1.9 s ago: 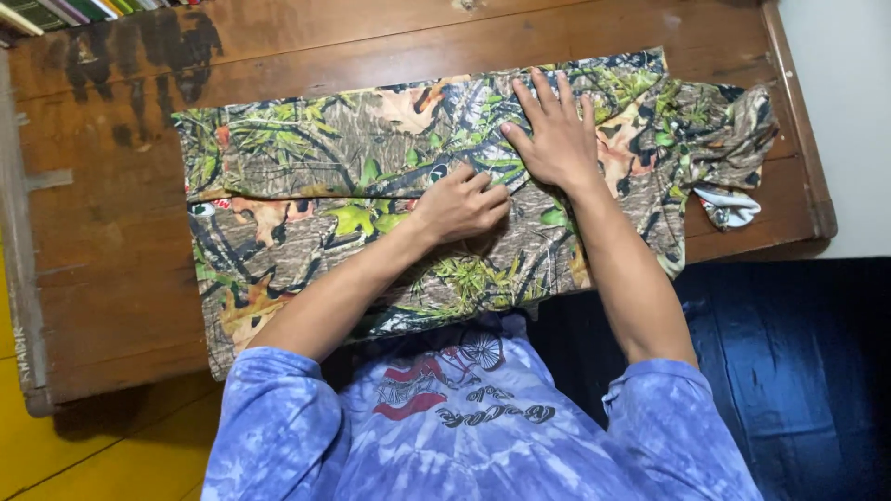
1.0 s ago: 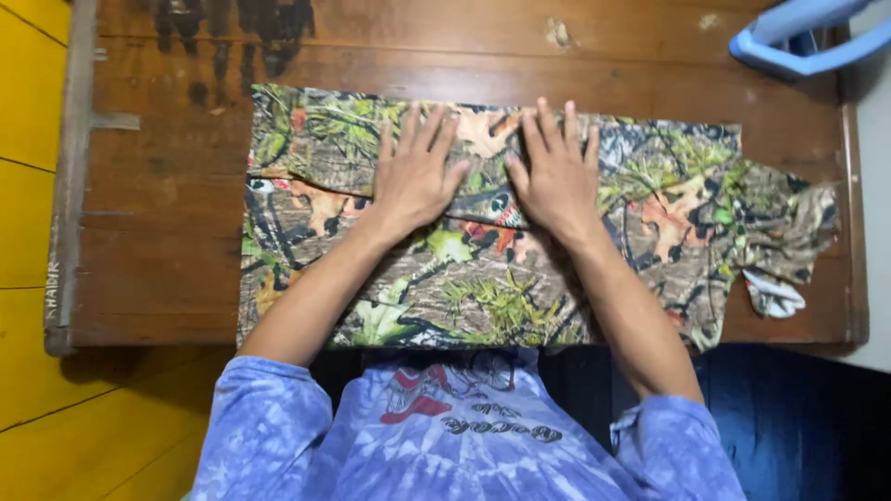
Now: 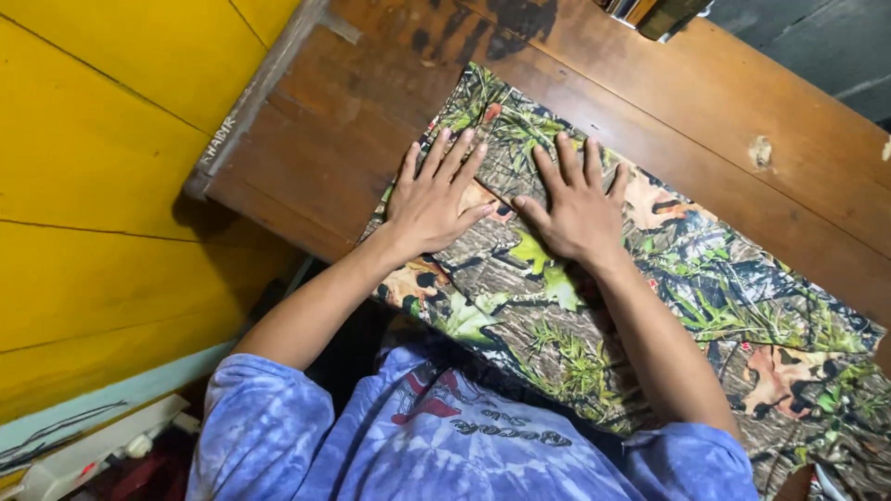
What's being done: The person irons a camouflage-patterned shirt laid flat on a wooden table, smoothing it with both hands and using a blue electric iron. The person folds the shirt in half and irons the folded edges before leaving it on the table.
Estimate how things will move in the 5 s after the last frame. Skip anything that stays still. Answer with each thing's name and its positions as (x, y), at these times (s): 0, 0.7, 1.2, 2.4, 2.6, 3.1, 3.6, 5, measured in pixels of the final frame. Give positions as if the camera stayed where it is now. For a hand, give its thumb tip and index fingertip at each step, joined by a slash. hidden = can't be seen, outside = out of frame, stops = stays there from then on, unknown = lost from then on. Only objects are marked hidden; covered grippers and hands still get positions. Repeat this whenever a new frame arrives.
camouflage-patterned shirt: (592, 292) (592, 292) (592, 292) (608, 308) (611, 311) (607, 326) (607, 326) (601, 336)
left hand: (493, 206)/(485, 144) (565, 220)/(571, 179) (799, 359)/(819, 319) (681, 432)/(718, 400) (672, 431)/(712, 393) (594, 361)/(623, 322) (532, 393)/(563, 345) (439, 348)/(435, 342)
right hand: (517, 199)/(539, 150) (658, 222)/(673, 191) (880, 385)/outside (790, 466)/(789, 472) (799, 472)/(808, 483) (685, 409)/(736, 397) (601, 403)/(650, 377) (516, 402)/(521, 405)

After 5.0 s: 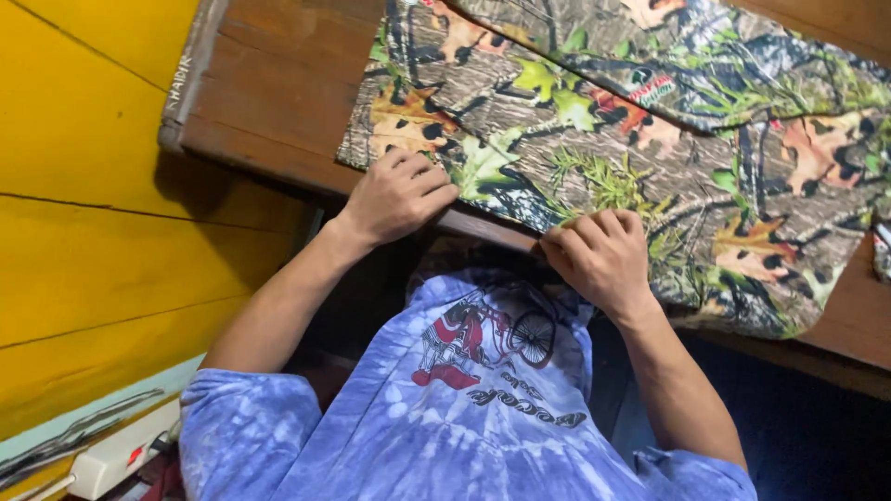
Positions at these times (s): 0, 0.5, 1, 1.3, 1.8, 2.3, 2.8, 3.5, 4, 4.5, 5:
left hand: (456, 193)/(451, 192) (487, 200)/(487, 193) (442, 189)/(439, 176) (416, 174)/(412, 175) (392, 175)/(393, 168) (339, 149)/(343, 165) (427, 127)/(400, 79) (448, 106)/(430, 53) (744, 112)/(768, 68) (784, 112)/(804, 84) (792, 101)/(800, 84)
right hand: (548, 237)/(553, 236) (542, 228)/(545, 226) (532, 232)/(538, 227) (496, 136)/(492, 112) (467, 99)/(457, 65) (434, 79)/(427, 40) (390, 38)/outside (508, 15)/outside (815, 89)/(859, 67) outside outside

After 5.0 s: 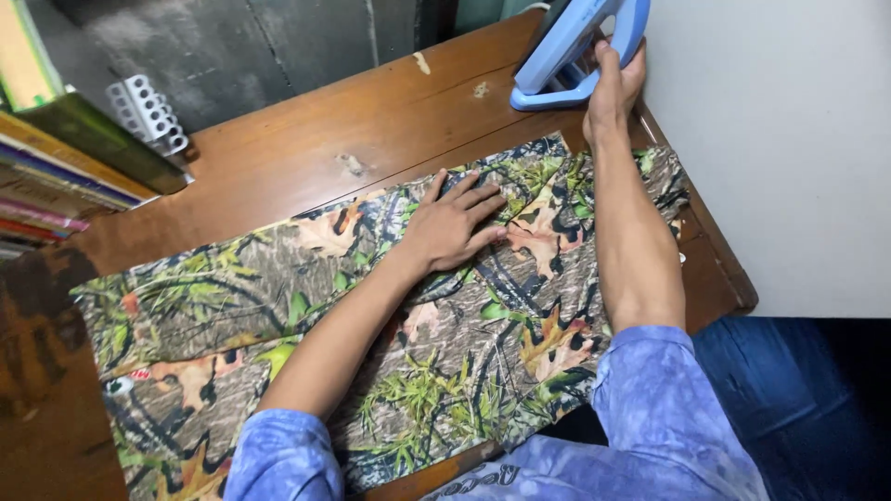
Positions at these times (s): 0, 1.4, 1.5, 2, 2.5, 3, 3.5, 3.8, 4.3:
blue electric iron: (578, 49) (434, 252) (445, 247) (294, 311) (412, 270) (420, 250) (324, 271) (462, 215) (401, 235)
left hand: (503, 234)/(504, 200) (257, 296)/(239, 255) (256, 296)/(239, 256) (188, 293)/(187, 262) (194, 296)/(185, 262) (257, 290)/(239, 252) (249, 299)/(217, 256) stops
right hand: (600, 50)/(609, 41) (446, 218)/(464, 199) (466, 219)/(477, 193) (301, 282)/(310, 257) (429, 227)/(442, 216) (439, 217)/(444, 195) (295, 242)/(342, 216) (458, 170)/(493, 162) (391, 195)/(422, 182)

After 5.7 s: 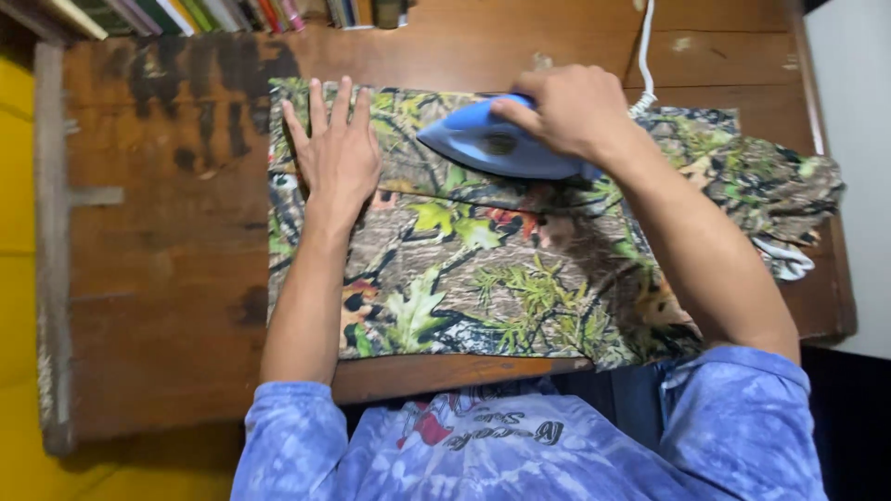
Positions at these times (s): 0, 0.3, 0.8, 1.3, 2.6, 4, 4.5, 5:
blue electric iron: (505, 141) (448, 141) (615, 166) (488, 175) (412, 164) (509, 151) (406, 122) (488, 131)
left hand: (372, 123)/(366, 88) (346, 121)/(348, 88) (345, 122)/(339, 86) (328, 175)/(329, 154) (332, 184)/(334, 159) (363, 201)/(357, 157) stops
right hand: (495, 103)/(519, 94) (424, 106)/(472, 103) (617, 136)/(653, 138) (470, 129)/(503, 129) (392, 126)/(443, 125) (502, 109)/(548, 114) (387, 73)/(440, 78) (476, 82)/(517, 86)

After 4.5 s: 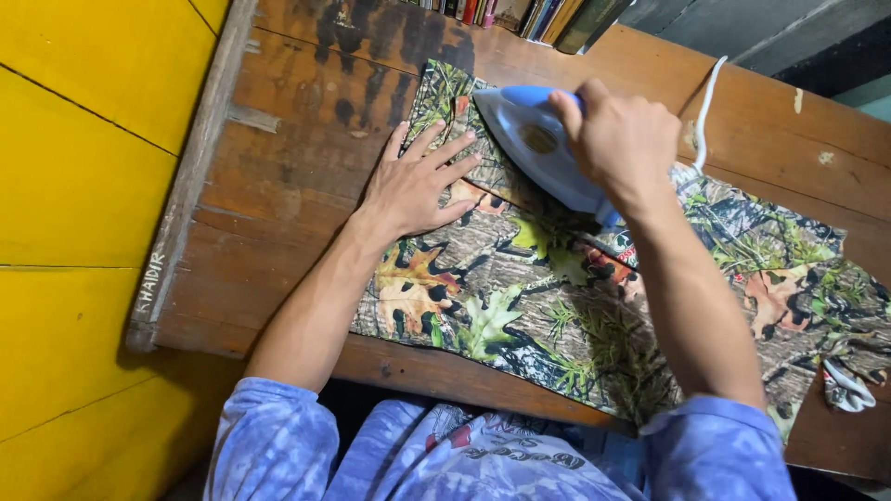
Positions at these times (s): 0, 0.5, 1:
blue electric iron: (546, 143) (619, 177) (729, 224)
left hand: (473, 202)/(480, 155) (471, 206)/(478, 160) (549, 167)/(544, 143)
right hand: (552, 94)/(593, 113) (633, 129)/(662, 144) (751, 182)/(775, 197)

